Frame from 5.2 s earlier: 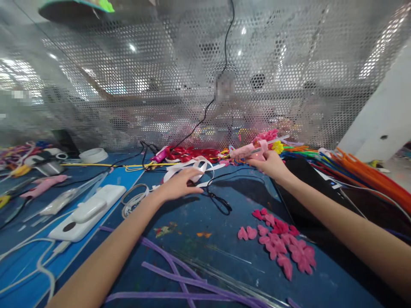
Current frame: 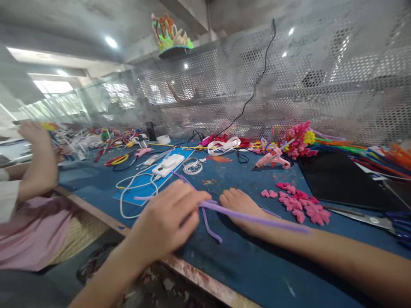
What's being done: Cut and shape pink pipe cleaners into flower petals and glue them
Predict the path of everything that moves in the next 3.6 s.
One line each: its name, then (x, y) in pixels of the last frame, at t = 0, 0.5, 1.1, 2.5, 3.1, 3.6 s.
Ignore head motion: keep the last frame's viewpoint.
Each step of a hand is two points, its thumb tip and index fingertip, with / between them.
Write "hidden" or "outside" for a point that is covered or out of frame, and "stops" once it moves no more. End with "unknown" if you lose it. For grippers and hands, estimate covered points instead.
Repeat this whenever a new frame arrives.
bunch of purple pipe cleaners: (209, 205) (228, 201) (259, 190) (268, 195) (269, 202) (232, 198)
left hand: (196, 207)/(210, 201) (216, 199)/(217, 200) (261, 191)/(260, 201) (279, 197)/(269, 207) (277, 208)/(276, 204) (245, 206)/(250, 200)
right hand: (225, 205)/(225, 206) (282, 210)/(275, 211) (300, 230)/(292, 228) (359, 178)/(342, 167) (348, 180)/(344, 158) (348, 190)/(348, 170)

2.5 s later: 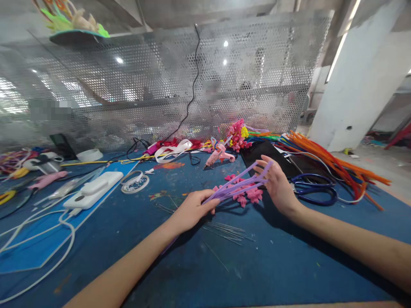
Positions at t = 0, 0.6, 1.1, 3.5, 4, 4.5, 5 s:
bunch of purple pipe cleaners: (215, 197) (218, 204) (184, 211) hidden hidden (197, 210) (205, 168)
left hand: (220, 198)/(215, 211) (221, 209)/(222, 204) (194, 217)/(200, 207) unknown
right hand: (271, 165)/(263, 157) (265, 168)/(262, 151) (269, 174)/(268, 159) (247, 141)/(243, 143) unknown

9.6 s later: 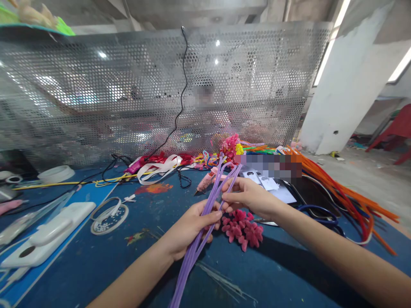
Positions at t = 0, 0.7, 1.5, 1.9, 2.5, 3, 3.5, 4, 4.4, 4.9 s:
bunch of purple pipe cleaners: (207, 218) (225, 214) (233, 227) (225, 217) (222, 216) (197, 200) (183, 187) (183, 188) (184, 187) (189, 193)
left hand: (225, 212)/(225, 211) (228, 221)/(226, 246) (219, 233)/(227, 250) (222, 225)/(220, 255) (220, 222)/(220, 250) (202, 204)/(199, 221) (184, 193)/(180, 214) (186, 194)/(181, 215) (186, 194)/(188, 210) (194, 200)/(198, 212)
right hand: (222, 198)/(223, 192) (215, 212)/(225, 217) (213, 223)/(226, 231) (230, 195)/(242, 214) (270, 149)/(281, 171) (261, 162)/(270, 172) (259, 188)/(245, 167) (262, 179)/(254, 168) (263, 165)/(254, 163) (247, 181)/(238, 180)

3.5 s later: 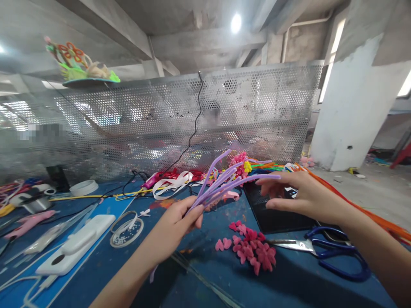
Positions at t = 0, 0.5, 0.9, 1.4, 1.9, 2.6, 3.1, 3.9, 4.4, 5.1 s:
bunch of purple pipe cleaners: (202, 201) (202, 201) (203, 201) (207, 206) (203, 205) (212, 212) (217, 214) (215, 216) (208, 213) (211, 214)
left hand: (203, 206)/(199, 225) (204, 207)/(200, 226) (205, 208)/(205, 222) (211, 213)/(214, 225) (208, 209)/(216, 208) (216, 218)/(209, 238) (219, 220)/(217, 239) (219, 221)/(212, 242) (215, 217)/(212, 232) (217, 220)/(215, 232)
right hand: (268, 204)/(255, 185) (270, 196)/(263, 186) (270, 183)/(263, 182) (257, 198)/(249, 196) (258, 202)/(245, 204) (256, 202)/(251, 192) (252, 207)/(246, 191) (252, 206)/(236, 199) (246, 214)/(234, 200) (246, 213)/(239, 212)

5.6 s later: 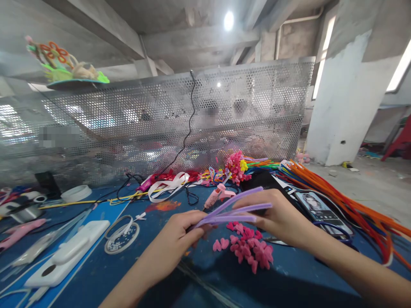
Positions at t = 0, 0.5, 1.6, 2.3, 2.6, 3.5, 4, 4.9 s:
pink hot glue gun: (217, 195) (217, 195) (217, 195) (217, 195) (217, 195) (219, 197) (244, 183) (248, 192)
bunch of purple pipe cleaners: (209, 220) (210, 222) (216, 236) (213, 219) (194, 218) outside stops
left hand: (209, 228)/(217, 231) (215, 230)/(216, 238) (223, 240)/(228, 252) (204, 233)/(211, 241) (185, 226)/(198, 227) outside (236, 287)/(246, 265) unknown
right hand: (238, 217)/(230, 216) (239, 221)/(234, 222) (231, 238)/(228, 241) (268, 165)/(265, 168) (286, 156)/(284, 159) (230, 204)/(225, 191) (239, 185)/(242, 185) (244, 199)/(243, 200)

